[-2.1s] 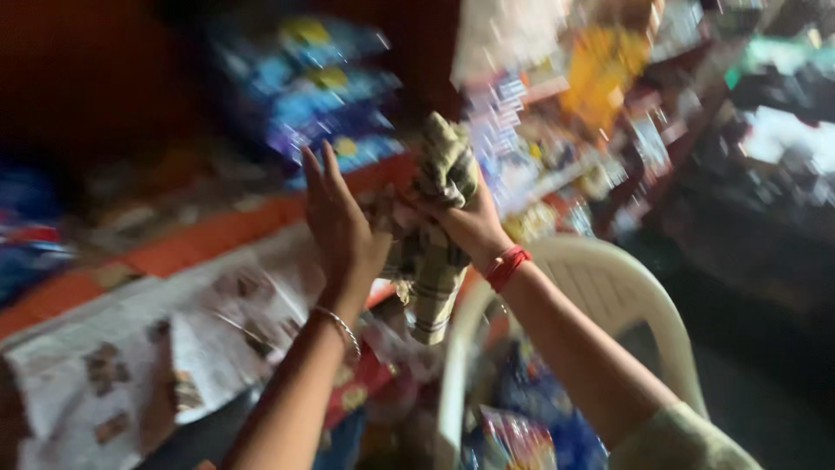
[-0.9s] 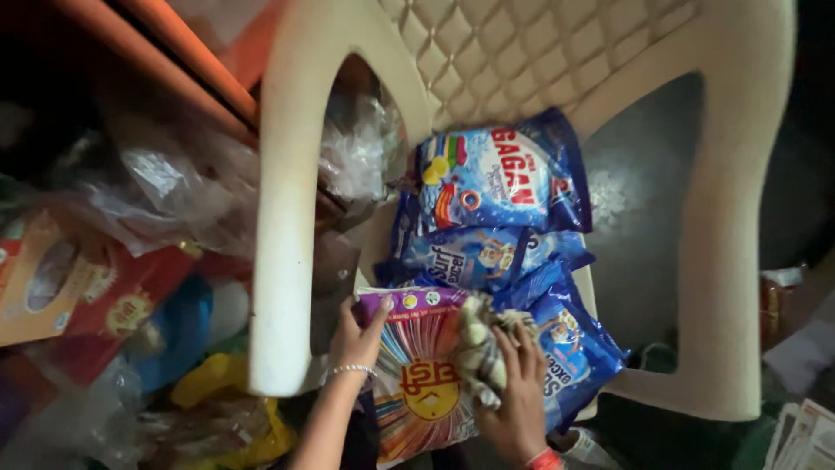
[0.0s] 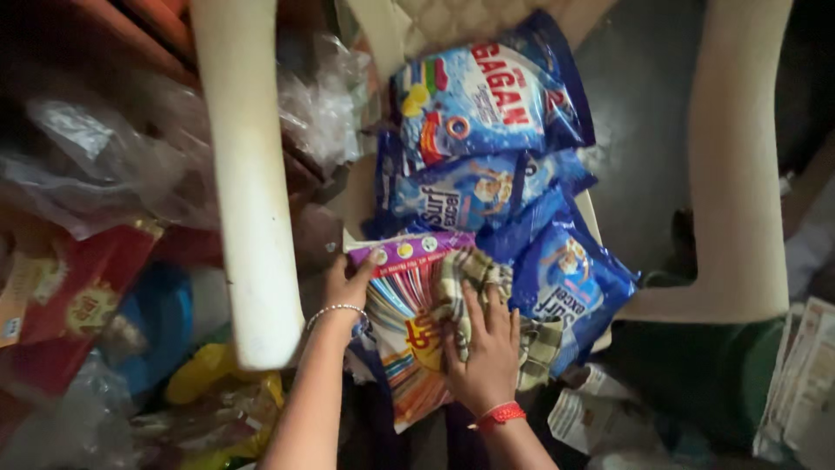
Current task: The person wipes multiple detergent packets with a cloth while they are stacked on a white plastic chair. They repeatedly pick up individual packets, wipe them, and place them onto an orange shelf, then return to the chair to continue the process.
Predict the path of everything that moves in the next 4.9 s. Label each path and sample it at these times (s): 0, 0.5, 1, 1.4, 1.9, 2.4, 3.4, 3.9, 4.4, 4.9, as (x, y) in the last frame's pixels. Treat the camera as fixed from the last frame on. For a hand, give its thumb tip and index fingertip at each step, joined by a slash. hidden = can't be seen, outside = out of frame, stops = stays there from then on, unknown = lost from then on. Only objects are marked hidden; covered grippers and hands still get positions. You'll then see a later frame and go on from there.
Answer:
green checked cloth: (493, 311) (444, 305) (460, 339) (462, 286) (523, 295) (635, 254) (505, 297) (571, 301) (526, 328) outside
multicolored Ghadi detergent packet: (415, 324) (419, 327) (415, 317) (410, 326) (467, 308) (500, 270) (485, 265) (488, 264) (467, 288) outside
left hand: (374, 256)/(367, 258) (366, 255)/(366, 252) (372, 256)/(365, 260) (368, 259)/(364, 258) (440, 325)/(431, 302) (499, 318)/(463, 264) (441, 327)/(413, 241) (443, 279)/(393, 256) (455, 282)/(435, 281) outside/(229, 415)
right hand: (450, 331)/(469, 284) (384, 319)/(400, 261) (413, 363)/(445, 310) (420, 309)/(439, 265) (520, 306)/(529, 283) (628, 261)/(651, 235) (462, 350)/(450, 297) (516, 324)/(537, 275) (519, 393)/(519, 330) outside

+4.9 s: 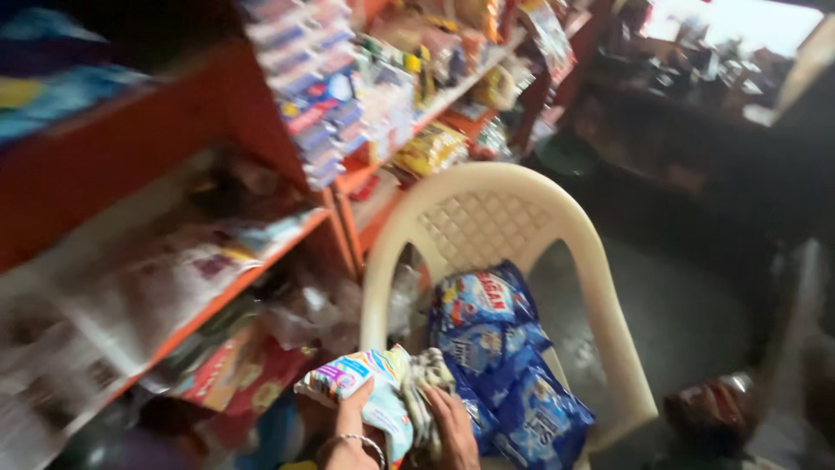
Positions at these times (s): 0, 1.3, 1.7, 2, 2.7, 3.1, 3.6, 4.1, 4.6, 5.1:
green checked cloth: (428, 398) hidden hidden hidden hidden hidden outside (228, 320) (484, 334) (488, 396)

